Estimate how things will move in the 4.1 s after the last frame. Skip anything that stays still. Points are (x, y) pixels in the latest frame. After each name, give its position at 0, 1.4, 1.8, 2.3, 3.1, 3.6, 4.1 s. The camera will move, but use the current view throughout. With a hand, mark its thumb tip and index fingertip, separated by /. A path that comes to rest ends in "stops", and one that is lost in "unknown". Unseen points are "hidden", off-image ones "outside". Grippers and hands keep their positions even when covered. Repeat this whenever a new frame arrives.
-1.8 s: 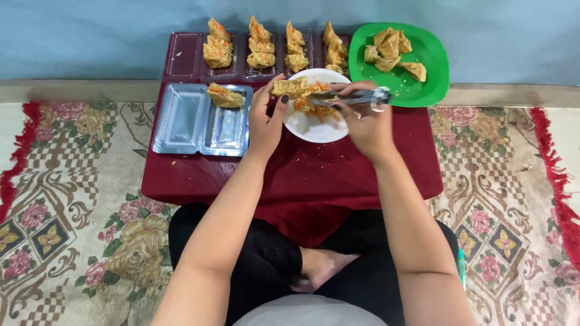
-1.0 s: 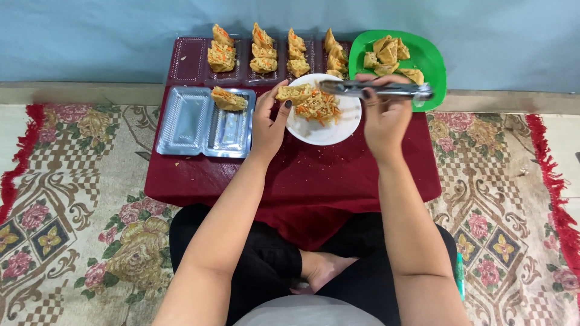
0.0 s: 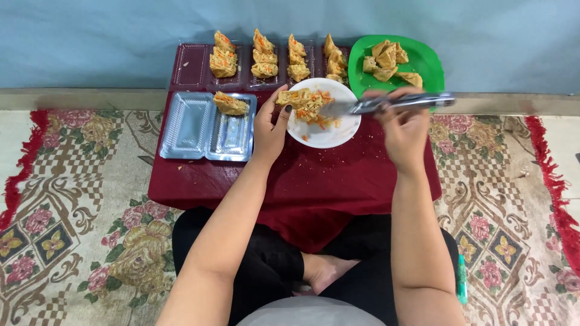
metal tongs: (388, 103) (379, 106) (382, 97) (375, 90) (365, 91) (384, 85) (351, 76)
right hand: (381, 100)/(392, 97) (358, 103)/(374, 104) (368, 95)/(381, 95) (358, 91)/(374, 86) (346, 95)/(359, 87) (374, 85)/(389, 81) (336, 84)/(349, 72)

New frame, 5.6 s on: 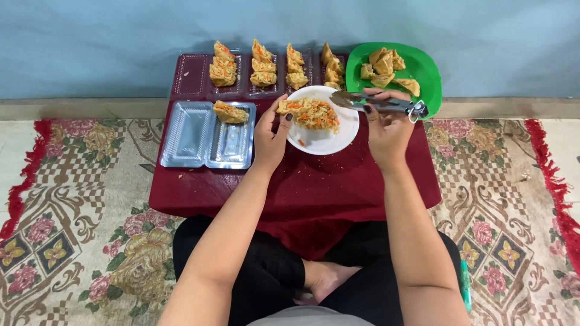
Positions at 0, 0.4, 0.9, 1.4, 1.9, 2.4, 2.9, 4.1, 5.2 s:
metal tongs: (379, 103) (354, 92) (374, 89) (371, 90) (358, 103) (348, 109) (362, 103) (366, 85) (339, 110)
right hand: (366, 104)/(380, 101) (332, 99)/(346, 90) (357, 91)/(368, 87) (354, 90)/(365, 87) (341, 108)/(352, 101) (333, 110)/(343, 106) (345, 102)/(356, 102) (355, 87)/(371, 75) (321, 113)/(331, 109)

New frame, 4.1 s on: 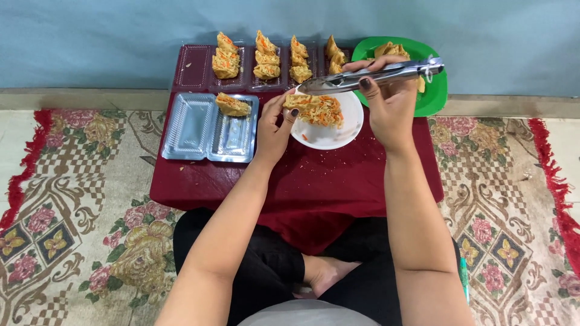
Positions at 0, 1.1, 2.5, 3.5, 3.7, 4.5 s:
metal tongs: (370, 77) (341, 104) (369, 82) (359, 119) (350, 124) (365, 123)
left hand: (297, 111)/(293, 92) (288, 105)/(283, 85) (295, 110)/(290, 91) stops
right hand: (358, 79)/(376, 67) (322, 106)/(333, 102) (355, 87)/(370, 73) (344, 121)/(358, 116) (334, 127)/(351, 120) (352, 129)/(366, 113)

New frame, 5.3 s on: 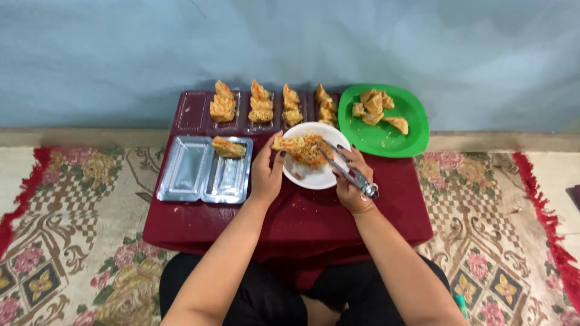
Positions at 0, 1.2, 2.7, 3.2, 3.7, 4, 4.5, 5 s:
metal tongs: (349, 168) (360, 164) (341, 151) (342, 151) (339, 155) (350, 149) (348, 143) (354, 139)
right hand: (331, 171)/(347, 168) (348, 163)/(361, 157) (319, 157)/(332, 147) (326, 154)/(337, 149) (318, 161)/(332, 148) (340, 154)/(352, 144) (336, 150)/(346, 141) (337, 143)/(352, 135)

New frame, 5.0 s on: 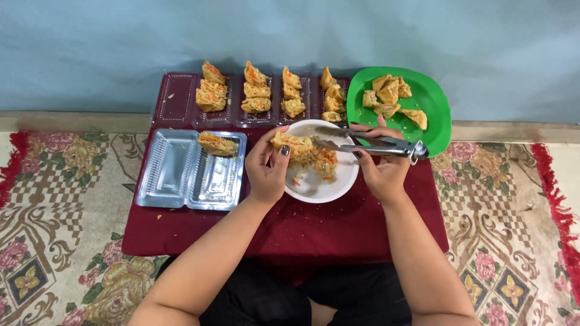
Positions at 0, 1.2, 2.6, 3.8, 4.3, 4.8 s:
metal tongs: (370, 142) (367, 140) (367, 147) (354, 127) (360, 133) (358, 128)
right hand: (349, 147)/(368, 137) (349, 144)/(367, 135) (351, 148)/(364, 142) (336, 136)/(345, 124) (347, 145)/(351, 131) (346, 138)/(354, 125)

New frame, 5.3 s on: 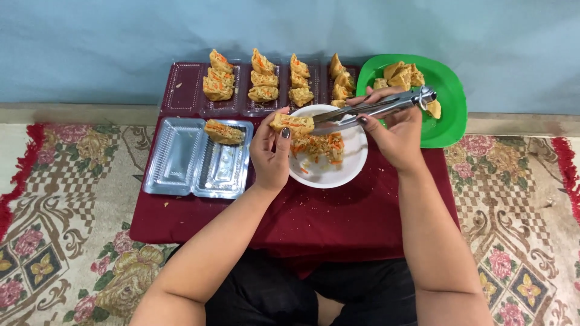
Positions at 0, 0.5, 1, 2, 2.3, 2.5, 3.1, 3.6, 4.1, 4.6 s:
metal tongs: (372, 110) (371, 110) (377, 103) (366, 107) (376, 106) (365, 111) (373, 104) (369, 107) (380, 101) (377, 103)
stuffed fried tofu piece: (292, 124) (294, 125) (297, 124) (298, 125) (296, 124) (296, 124) (292, 121) (294, 121) (293, 123) (293, 102)
left hand: (287, 129)/(287, 107) (289, 127)/(290, 106) (293, 133)/(292, 114) (293, 132)/(294, 111) (290, 131)/(289, 110) (291, 131)/(291, 110) (289, 133)/(283, 110) (289, 133)/(285, 110) (290, 136)/(281, 112) (290, 119)/(282, 93)
right hand: (355, 116)/(370, 103) (355, 115)/(367, 105) (361, 108)/(371, 96) (346, 111)/(359, 102) (361, 105)/(375, 97) (349, 110)/(364, 102) (358, 106)/(373, 97) (354, 110)/(363, 99) (367, 106)/(383, 91) (356, 107)/(375, 94)

